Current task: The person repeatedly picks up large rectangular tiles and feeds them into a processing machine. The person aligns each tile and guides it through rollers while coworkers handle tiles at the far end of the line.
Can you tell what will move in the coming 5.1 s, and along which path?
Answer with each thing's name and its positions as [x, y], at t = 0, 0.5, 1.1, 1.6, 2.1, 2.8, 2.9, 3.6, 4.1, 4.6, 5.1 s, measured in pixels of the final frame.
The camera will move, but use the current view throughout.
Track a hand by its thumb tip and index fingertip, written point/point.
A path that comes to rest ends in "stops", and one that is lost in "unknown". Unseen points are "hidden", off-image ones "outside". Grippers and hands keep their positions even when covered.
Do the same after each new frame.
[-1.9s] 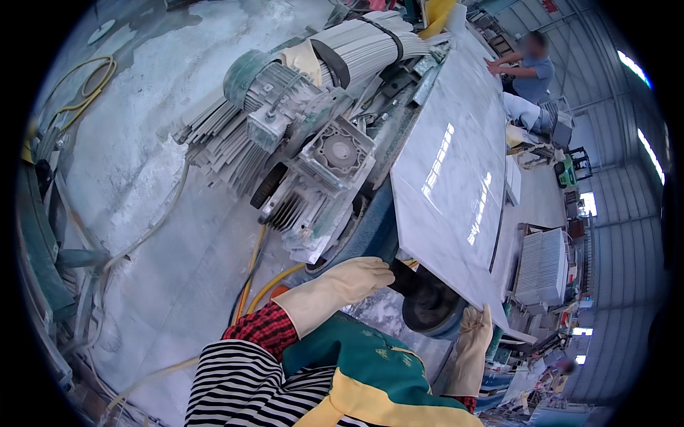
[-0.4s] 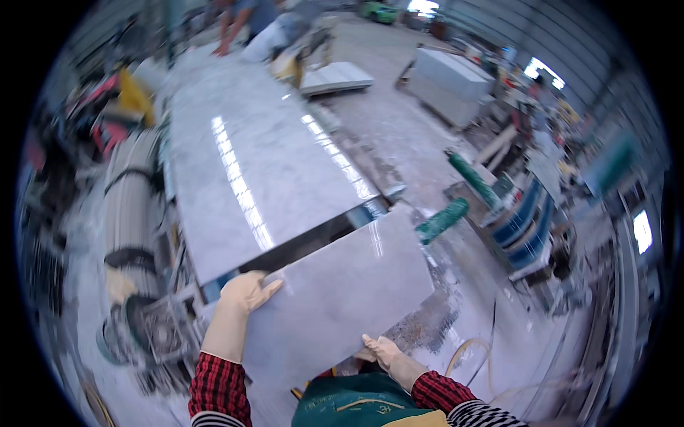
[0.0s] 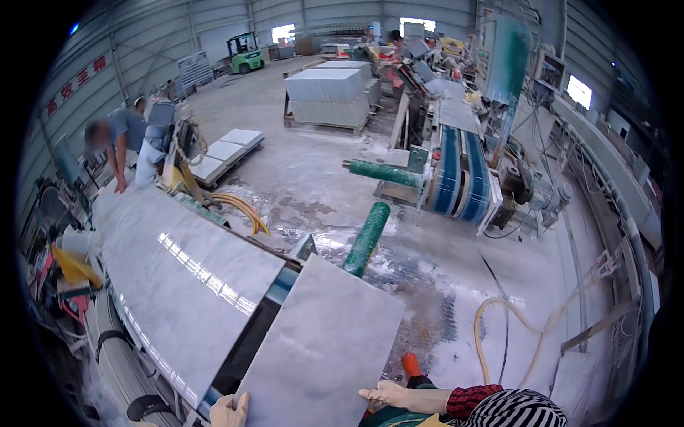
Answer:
polished grey marble tile: [321, 347] [413, 230] [460, 211] [464, 199] [463, 177] [463, 142] [462, 141] [459, 135] [461, 133] [458, 136] [447, 133]
left hand: [246, 395]/[238, 397] [353, 263]/[346, 279] [419, 227]/[407, 242] [419, 238]/[424, 248] [426, 234]/[428, 242] [433, 167]/[436, 176] [432, 167]/[433, 177] [431, 162]/[432, 168] [431, 160]/[434, 166] [430, 160]/[425, 165] [416, 203]/[413, 216]
right hand: [365, 394]/[369, 400] [441, 245]/[435, 248] [486, 223]/[478, 228] [484, 284]/[479, 286] [497, 248]/[490, 257] [485, 189]/[482, 197] [484, 184]/[480, 192] [480, 181]/[480, 190] [488, 178]/[481, 183] [479, 181]/[475, 188] [430, 175]/[433, 187]

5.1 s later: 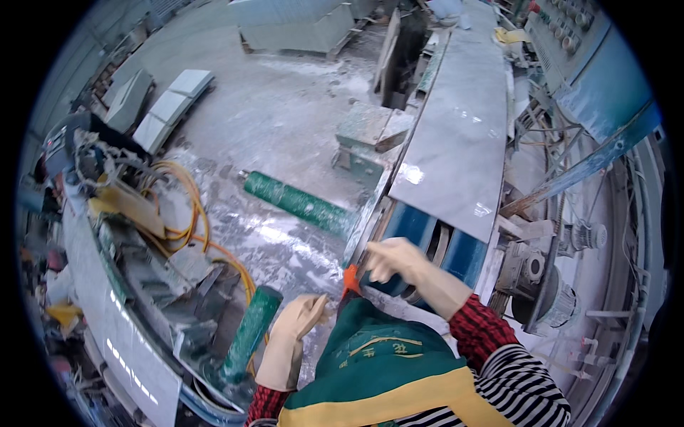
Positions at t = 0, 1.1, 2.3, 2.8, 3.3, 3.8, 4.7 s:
left hand: [325, 298]/[324, 305] outside outside outside/[172, 423] outside/[173, 423] stops
right hand: [368, 242]/[370, 263] [227, 417]/[229, 411] [185, 382]/[175, 376] [190, 382]/[180, 375] [188, 385]/[179, 379] [189, 387]/[180, 379] [193, 388]/[183, 380]

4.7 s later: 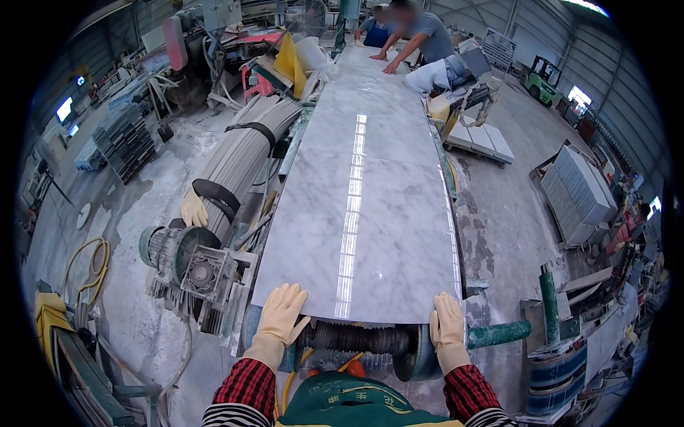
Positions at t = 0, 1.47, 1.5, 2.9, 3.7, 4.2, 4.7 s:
left hand: [306, 318]/[305, 294] [306, 324]/[304, 300] [306, 324]/[304, 300] [305, 331]/[303, 307] [304, 334]/[303, 310] stops
right hand: [434, 313]/[438, 299] [436, 319]/[439, 305] [436, 319]/[438, 305] [436, 324]/[439, 312] [436, 327]/[439, 313] stops

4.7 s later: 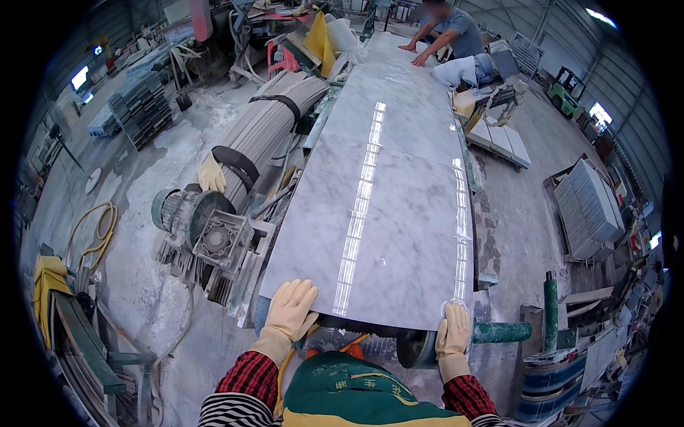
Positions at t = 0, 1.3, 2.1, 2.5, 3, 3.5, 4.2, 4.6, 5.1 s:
polished grey marble tile: [374, 227] [374, 227] [374, 227] [374, 227] [374, 227] [367, 234] [356, 214] [359, 235] [366, 269]
left hand: [314, 314]/[315, 289] [312, 321]/[312, 296] [312, 322]/[313, 297] [313, 322]/[312, 297] [338, 328]/[353, 301] [327, 311]/[354, 293] [295, 278]/[338, 254] [313, 290]/[356, 272] [355, 317]/[371, 300]
right hand: [445, 320]/[449, 307] [443, 326]/[448, 313] [442, 328]/[448, 312] [442, 327]/[449, 313] [435, 335]/[443, 324] [435, 361]/[435, 352] [425, 348]/[417, 338] [393, 344]/[381, 328] [366, 317]/[363, 302]

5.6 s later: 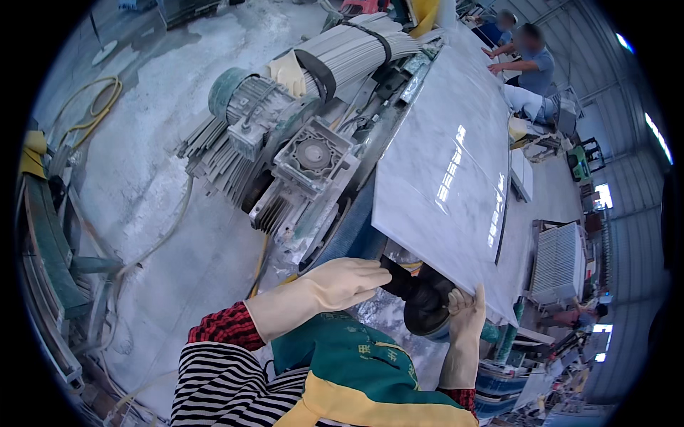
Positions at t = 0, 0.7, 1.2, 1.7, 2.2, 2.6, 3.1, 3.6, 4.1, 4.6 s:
polished grey marble tile: [449, 243] [435, 241] [385, 275] [379, 275] [375, 283] [450, 302] [453, 374] [446, 371] [452, 381] [471, 395]
left hand: [372, 294]/[387, 278] [357, 228]/[370, 229] [295, 291]/[295, 280] [384, 243]/[406, 218] [417, 238]/[402, 228] [495, 275]/[482, 264] [486, 359]/[474, 353] [480, 357]/[468, 354] [468, 360]/[456, 362] [480, 373]/[469, 374]
right hand: [480, 287]/[466, 283] [463, 292]/[453, 285] [390, 327]/[381, 322] [373, 321]/[365, 312] [362, 330]/[346, 331] [448, 353]/[430, 354] [470, 411]/[464, 407] [452, 416]/[447, 407] [438, 418]/[429, 412] [459, 426]/[450, 421]

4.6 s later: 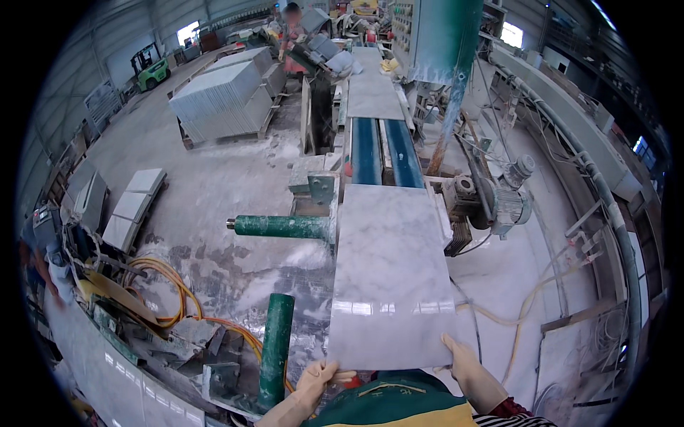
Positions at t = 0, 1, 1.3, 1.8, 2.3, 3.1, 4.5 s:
polished grey marble tile: [391, 271] [388, 162] [385, 149] [383, 146] [382, 146] [382, 145] [378, 151]
left hand: [335, 361]/[344, 365] [336, 230]/[343, 237] [341, 215]/[346, 221] [341, 217]/[341, 223] [341, 212]/[342, 217] [341, 209]/[345, 214] [352, 351]/[352, 348]
right hand: [442, 336]/[433, 343] [424, 233]/[419, 233] [422, 216]/[418, 221] [421, 215]/[415, 225] [418, 211]/[411, 224] [416, 208]/[410, 223] [317, 316]/[324, 332]

